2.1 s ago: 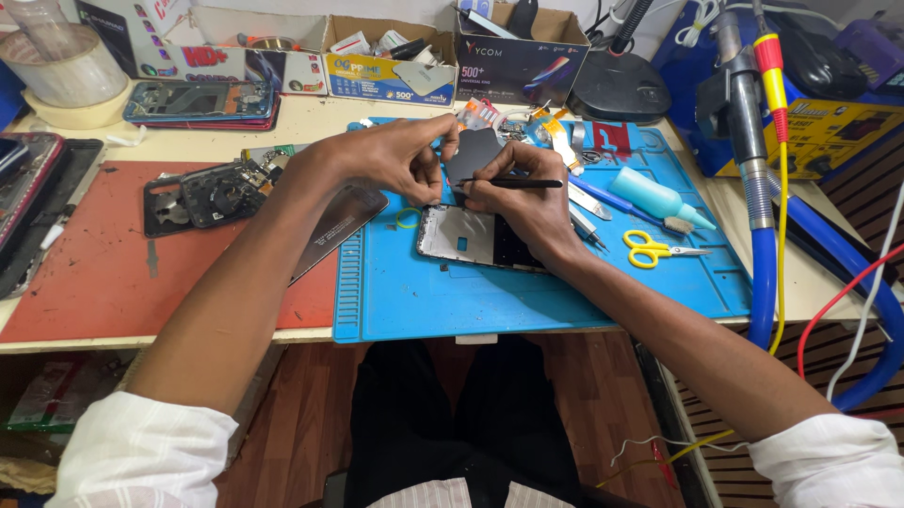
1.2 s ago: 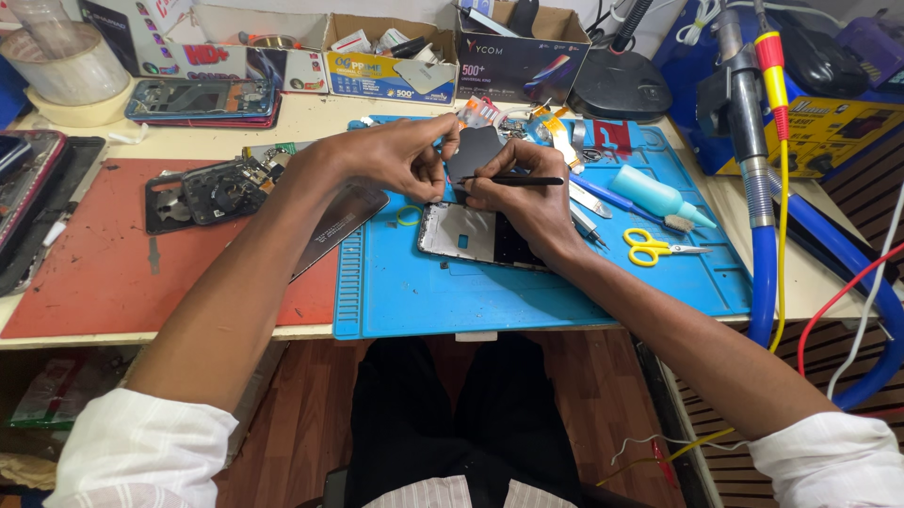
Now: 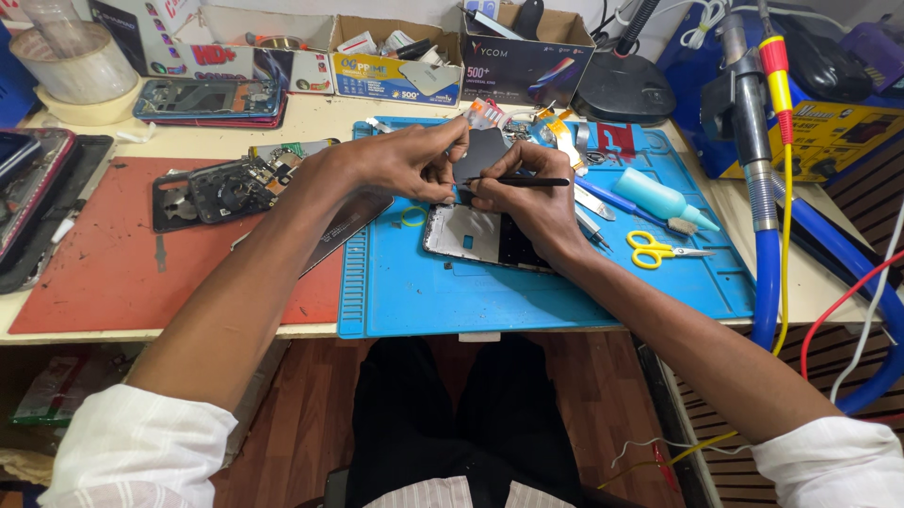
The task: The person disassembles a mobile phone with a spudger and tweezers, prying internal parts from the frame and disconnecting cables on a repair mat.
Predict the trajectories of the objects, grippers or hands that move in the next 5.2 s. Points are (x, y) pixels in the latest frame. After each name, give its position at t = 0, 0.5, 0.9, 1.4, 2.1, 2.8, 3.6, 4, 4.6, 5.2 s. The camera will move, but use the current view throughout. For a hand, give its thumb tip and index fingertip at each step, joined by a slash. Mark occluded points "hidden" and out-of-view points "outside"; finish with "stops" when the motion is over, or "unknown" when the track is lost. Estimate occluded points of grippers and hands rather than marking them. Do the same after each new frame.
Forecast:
left hand: (451, 197)/(451, 156) (442, 198)/(448, 155) (446, 196)/(448, 157) (445, 190)/(453, 152) (448, 201)/(466, 157) (443, 197)/(488, 162) (449, 184)/(461, 140) (451, 177)/(451, 147) (455, 197)/(456, 147) (448, 195)/(452, 148)

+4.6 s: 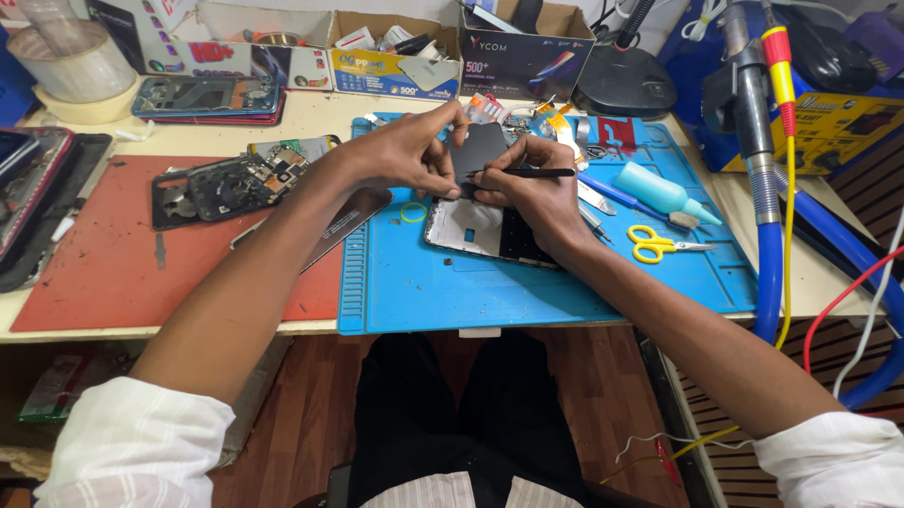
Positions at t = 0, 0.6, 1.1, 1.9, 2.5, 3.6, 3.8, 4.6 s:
left hand: (454, 193)/(455, 142) (447, 190)/(451, 143) (458, 190)/(457, 142) (453, 198)/(457, 149) (458, 198)/(457, 147) (458, 201)/(455, 150) (467, 202)/(462, 147) (462, 200)/(460, 160)
right hand: (480, 173)/(497, 172) (482, 173)/(497, 173) (481, 172)/(499, 171) (486, 170)/(501, 170) (485, 166)/(499, 166) (501, 151)/(511, 154) stops

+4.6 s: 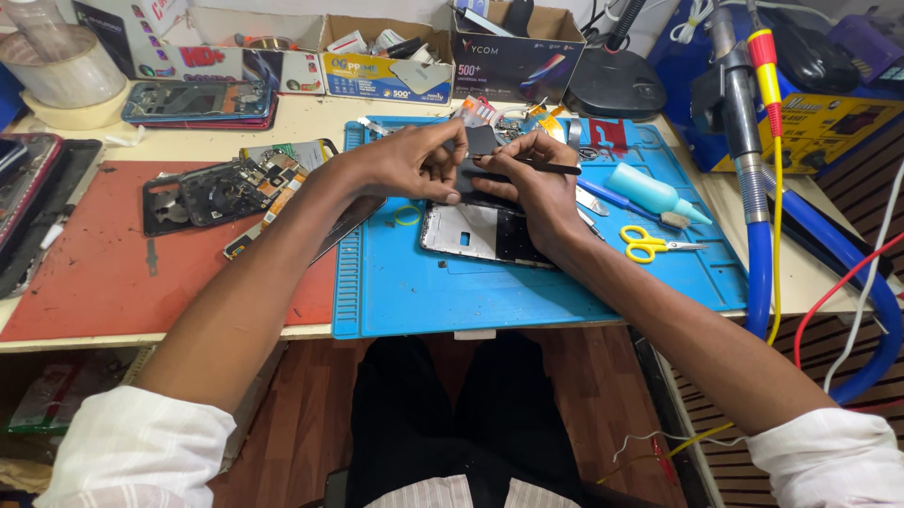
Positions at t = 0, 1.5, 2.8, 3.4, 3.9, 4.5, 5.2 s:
black tweezers: (540, 167) (550, 162) (538, 159) (561, 152) stops
left hand: (458, 201)/(455, 161) (477, 206)/(468, 157) (470, 202)/(464, 158) (463, 201)/(463, 161) (492, 206)/(477, 160) (485, 202)/(472, 159) (483, 204)/(471, 159)
right hand: (495, 152)/(505, 156) (504, 143)/(516, 148) (496, 160)/(504, 151) (515, 140)/(529, 132) stops

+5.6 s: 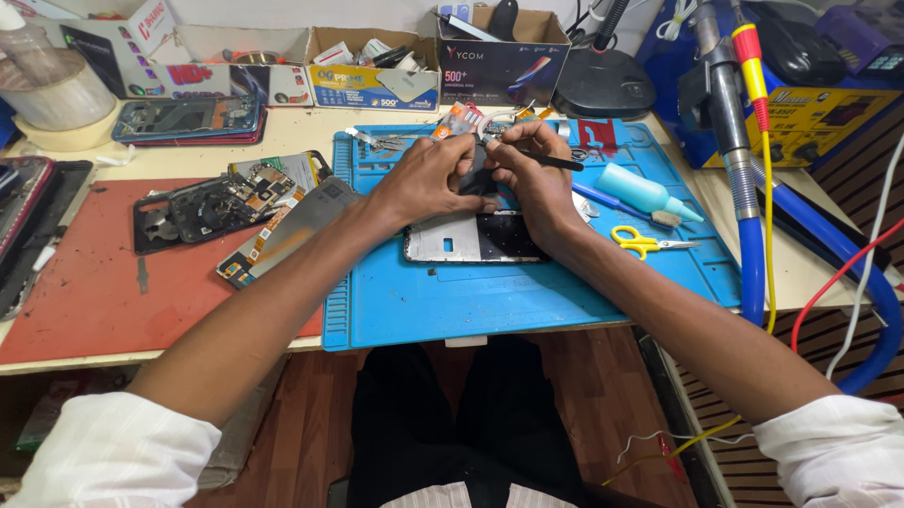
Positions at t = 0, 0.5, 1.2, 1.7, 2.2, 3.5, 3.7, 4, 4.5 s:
silver and black phone frame: (475, 236) (473, 236) (468, 237) (438, 235) (432, 237) (422, 238) stops
left hand: (489, 210)/(458, 174) (478, 212)/(453, 174) (466, 213)/(461, 200) (434, 208)/(435, 206) (444, 210)/(442, 205) (444, 213)/(443, 202) (437, 211)/(444, 204) (451, 212)/(444, 203) (430, 214)/(440, 205)
right hand: (494, 148)/(508, 140) (495, 145)/(509, 138) (503, 137)/(517, 131) (499, 169)/(491, 161) (488, 211)/(483, 202) stops

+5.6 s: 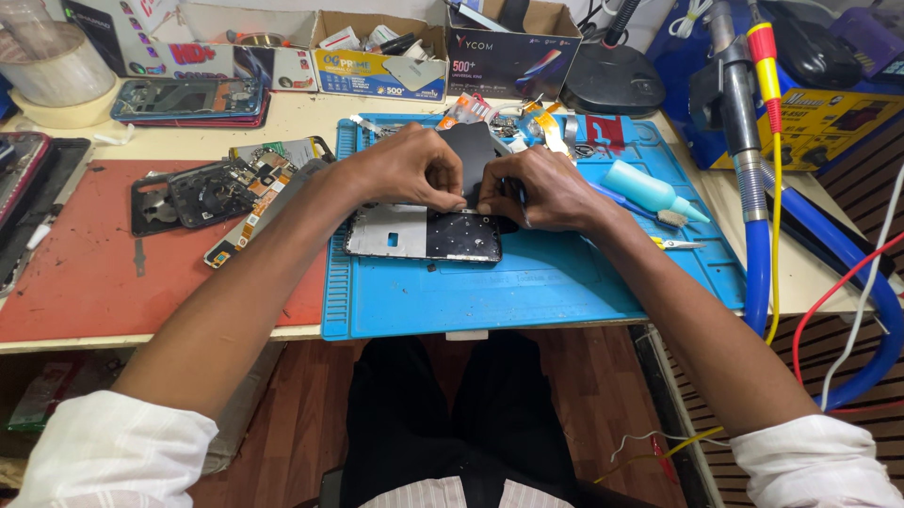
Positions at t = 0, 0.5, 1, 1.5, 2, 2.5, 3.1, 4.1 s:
left hand: (456, 207)/(450, 200) (435, 203)/(450, 196) (447, 206)/(453, 202) (452, 206)/(449, 199) (440, 205)/(450, 188) (439, 205)/(451, 180) (448, 204)/(457, 173) (448, 192)/(460, 188)

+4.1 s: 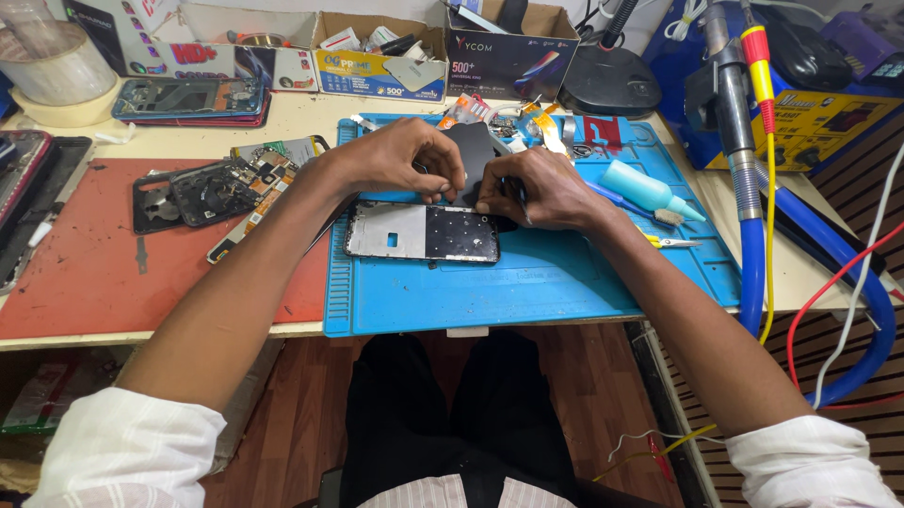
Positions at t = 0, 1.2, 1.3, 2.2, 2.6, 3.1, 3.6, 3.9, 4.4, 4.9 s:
silver and black phone frame: (422, 231) (412, 232) (412, 233) (411, 233) (415, 231) (410, 236) (411, 238) (412, 242) (442, 207) (451, 213)
left hand: (446, 191)/(458, 188) (444, 209)/(452, 202) (448, 211)/(452, 202) (456, 213)/(450, 206) (465, 212)/(453, 200) (457, 215)/(447, 206) (455, 218)/(449, 209) (446, 213)/(450, 208) (469, 160)/(478, 152) (489, 156)/(475, 159)
right hand: (484, 210)/(489, 201) (481, 210)/(498, 173) (481, 211)/(499, 176) (483, 215)/(502, 184) (485, 214)/(503, 185) (479, 216)/(497, 191) (479, 217)/(489, 197) (481, 208)/(474, 197) (501, 179)/(501, 170) (504, 182)/(501, 169)

